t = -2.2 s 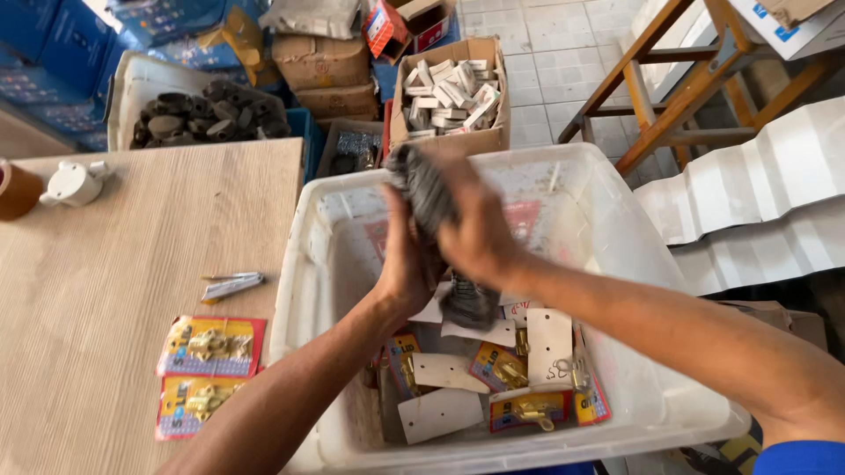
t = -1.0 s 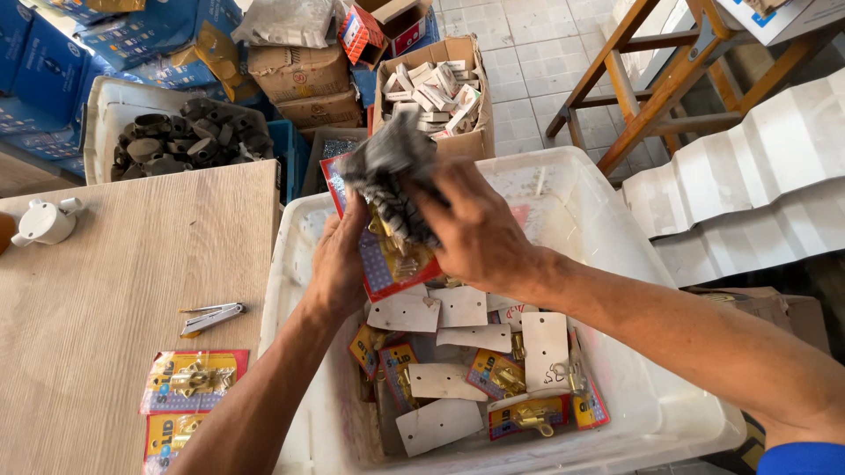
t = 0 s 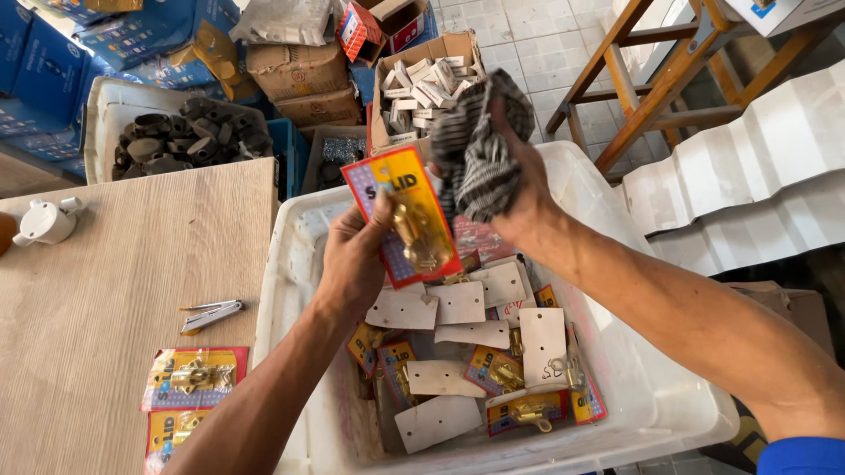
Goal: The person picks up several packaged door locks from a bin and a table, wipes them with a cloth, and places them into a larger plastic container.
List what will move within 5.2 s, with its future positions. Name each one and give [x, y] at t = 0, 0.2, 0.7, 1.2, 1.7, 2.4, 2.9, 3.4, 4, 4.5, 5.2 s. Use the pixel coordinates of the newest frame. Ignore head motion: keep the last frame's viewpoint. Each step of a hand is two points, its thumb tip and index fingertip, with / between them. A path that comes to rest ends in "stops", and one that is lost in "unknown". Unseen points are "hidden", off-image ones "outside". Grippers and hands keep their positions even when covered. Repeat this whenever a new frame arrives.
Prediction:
grey striped cloth: [478, 148] [404, 216] [430, 204] [409, 175] [442, 159] [428, 155] [416, 184] [417, 205] [409, 311] [393, 272] [414, 307]
brass door lock in yellow-red pack: [403, 218] [363, 210] [349, 202] [530, 294] [502, 268] [441, 243] [391, 226] [367, 215] [339, 228] [342, 248] [113, 441]
left hand: [393, 195]/[406, 216] [336, 185]/[373, 186] [318, 189]/[363, 183] [477, 276]/[508, 284] [467, 257]/[469, 249] [421, 227]/[426, 220] [356, 197]/[357, 197] [351, 193]/[351, 194] [259, 186]/[373, 185] [268, 193]/[349, 190] [34, 432]/[26, 436]
right hand: [481, 109]/[455, 128] [382, 252]/[380, 237] [395, 216]/[413, 223] [392, 205]/[415, 198] [419, 145]/[440, 182] [406, 179]/[417, 157] [403, 213]/[399, 178] [396, 228]/[407, 224] [405, 312]/[372, 278] [422, 304]/[380, 284] [438, 340]/[421, 317]

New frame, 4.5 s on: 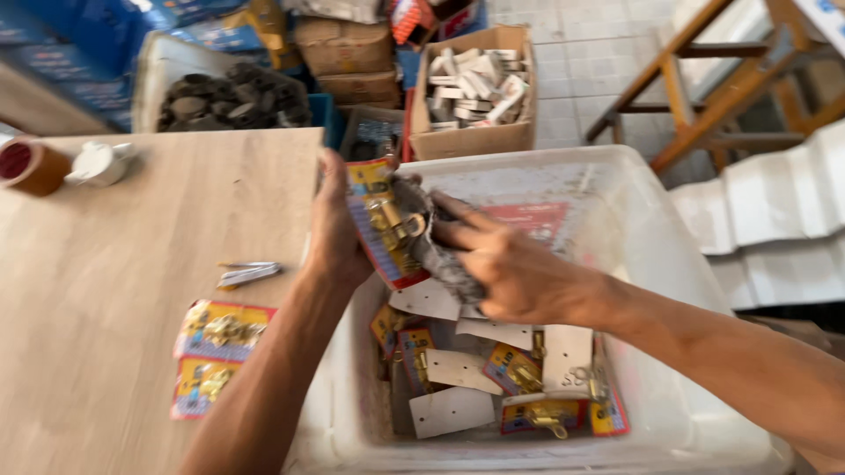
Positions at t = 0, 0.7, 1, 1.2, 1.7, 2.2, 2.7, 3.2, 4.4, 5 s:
grey striped cloth: [438, 251] [448, 290] [444, 292] [449, 272] [484, 187] [466, 195] [471, 186] [457, 173] [467, 178] [488, 170]
brass door lock in yellow-red pack: [387, 222] [151, 377] [207, 358] [196, 363] stops
brass door lock in yellow-red pack: [483, 295] [483, 295] [483, 295] [483, 295] [483, 295] [483, 295] [475, 281] [429, 201] [418, 218] [452, 250]
left hand: [327, 157]/[402, 165] [79, 358]/[70, 361] [152, 362]/[144, 370] [132, 347]/[78, 373] [436, 288]/[428, 282] [437, 307]/[453, 281] [489, 291]/[485, 283] [397, 130]/[417, 154] [379, 144]/[445, 152] [490, 201]/[494, 213]
right hand: [464, 286]/[425, 260] [469, 326]/[454, 301] [462, 320]/[450, 302] [462, 303]/[456, 283] [463, 210]/[483, 199] [477, 216]/[486, 216] [474, 210]/[488, 199] [458, 198]/[454, 195] [432, 221]/[458, 166] [462, 185]/[472, 188]

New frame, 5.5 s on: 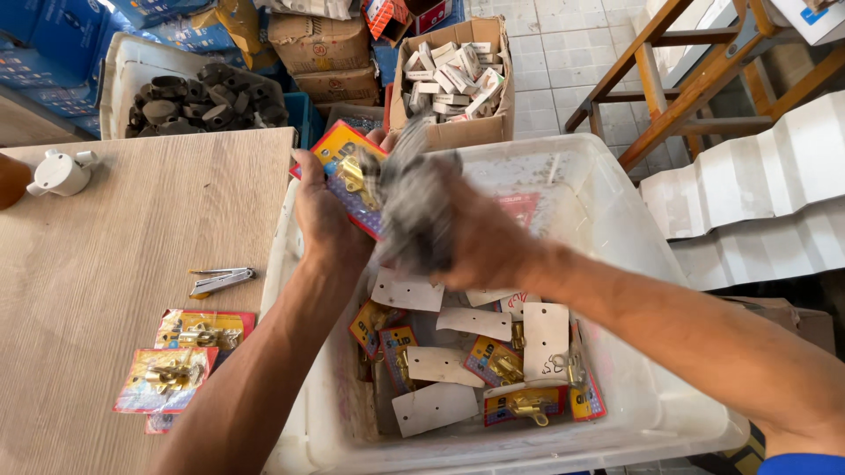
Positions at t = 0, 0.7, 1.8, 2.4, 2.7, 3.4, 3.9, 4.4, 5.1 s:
grey striped cloth: [417, 205] [357, 254] [421, 199] [449, 223] [470, 203] [545, 235] [562, 240] [509, 262] [509, 262]
brass door lock in yellow-red pack: [354, 178] [343, 171] [166, 323] stops
brass door lock in yellow-red pack: [407, 290] [407, 290] [407, 290] [407, 290] [407, 290] [407, 290] [424, 275] [448, 255] [412, 264]
left hand: [307, 156]/[366, 143] [284, 152]/[343, 160] [436, 271]/[406, 198] [474, 267]/[444, 267] [454, 239]/[466, 226] [437, 311]/[440, 287] [424, 298]/[430, 277] [455, 256]/[450, 267] [445, 237]/[436, 242]
right hand: [405, 245]/[408, 196] [399, 259]/[385, 252] [440, 164]/[395, 184] [425, 232]/[447, 234] [438, 188]/[439, 201] [498, 253]/[504, 258] [529, 257]/[530, 249] [470, 273]/[470, 253] [289, 233]/[297, 227]

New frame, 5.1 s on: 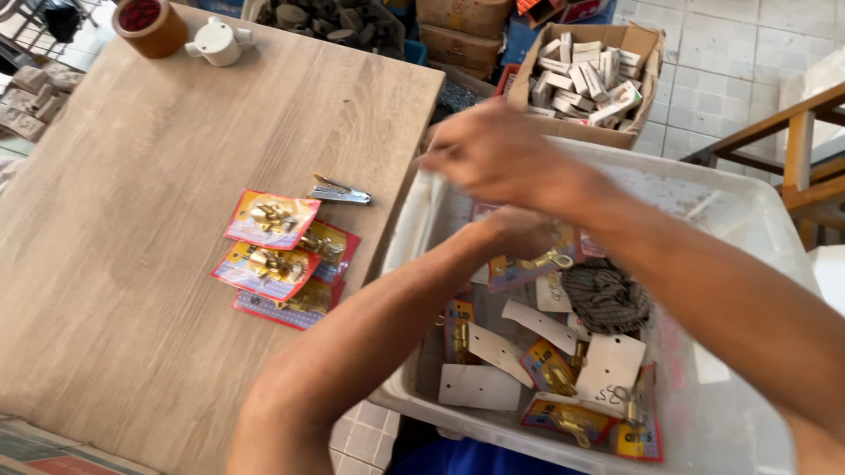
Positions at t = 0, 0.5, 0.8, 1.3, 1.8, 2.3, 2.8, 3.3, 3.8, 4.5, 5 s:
brass door lock in yellow-red pack: [528, 251] [530, 225] [532, 204] [643, 173] [747, 188] [817, 163] [781, 166] [686, 224] [677, 235] [572, 262] [573, 263]
small metal and yellow stapler: [339, 191] [328, 174] [505, 85] [602, 225] [600, 229] [617, 225] [619, 217] [615, 239] [604, 248] [605, 242] [593, 248]
left hand: [547, 236]/[533, 238] [505, 227]/[513, 203] [521, 225]/[510, 237] [545, 178]/[538, 200] [583, 199]/[570, 229] [628, 244]/[602, 230] [624, 264]/[608, 226] [600, 312]/[576, 247] [601, 330]/[601, 215] [566, 273]/[541, 256] [558, 274]/[540, 235]
right hand: [424, 176]/[431, 173] [329, 182]/[315, 168] [505, 130]/[487, 58] [579, 239]/[578, 214] [563, 232]/[560, 219] [568, 228]/[567, 214] [585, 229]/[586, 215] [586, 263]/[585, 235] [561, 271]/[574, 260] [574, 267]/[575, 249] [561, 263]/[566, 262]

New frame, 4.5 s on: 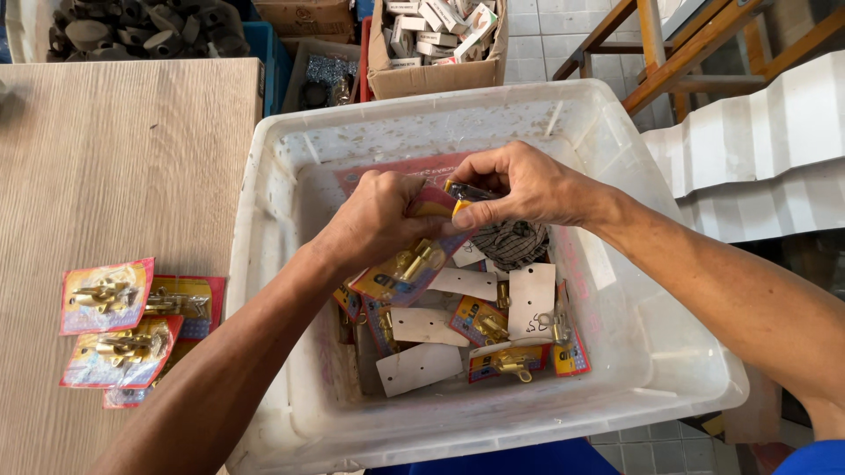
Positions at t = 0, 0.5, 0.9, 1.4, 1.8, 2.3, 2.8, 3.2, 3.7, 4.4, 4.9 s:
brass door lock in yellow-red pack: [412, 253] [420, 247] [432, 207] [434, 259] [431, 221] [460, 193] [481, 225] [512, 246] [467, 144] stops
small metal and yellow stapler: [471, 198] [463, 207] [488, 160] [493, 240] [492, 209] [510, 200] [528, 221] [617, 207] [747, 187] hidden hidden
large translucent plastic bin: [465, 280] [465, 280] [465, 280] [465, 280] [465, 280] [465, 280] [465, 280] [558, 261] [532, 261] [493, 169] [456, 230]
left hand: [453, 238]/[425, 228] [446, 241]/[418, 206] [435, 252]/[416, 218] [429, 299]/[436, 261] [426, 259]/[416, 193] [458, 168]/[447, 165] [472, 204]/[446, 184] [454, 155]/[412, 117] [323, 227]/[289, 223] [319, 176]/[296, 151] [364, 230]/[346, 217]
right hand: [450, 234]/[451, 211] [439, 233]/[447, 228] [457, 186]/[459, 183] [480, 276]/[459, 245] [469, 242]/[481, 230] [474, 237]/[466, 193] [509, 247]/[503, 227] [535, 241]/[530, 231] [687, 200]/[722, 190] [647, 165]/[662, 176] [548, 214]/[555, 219]

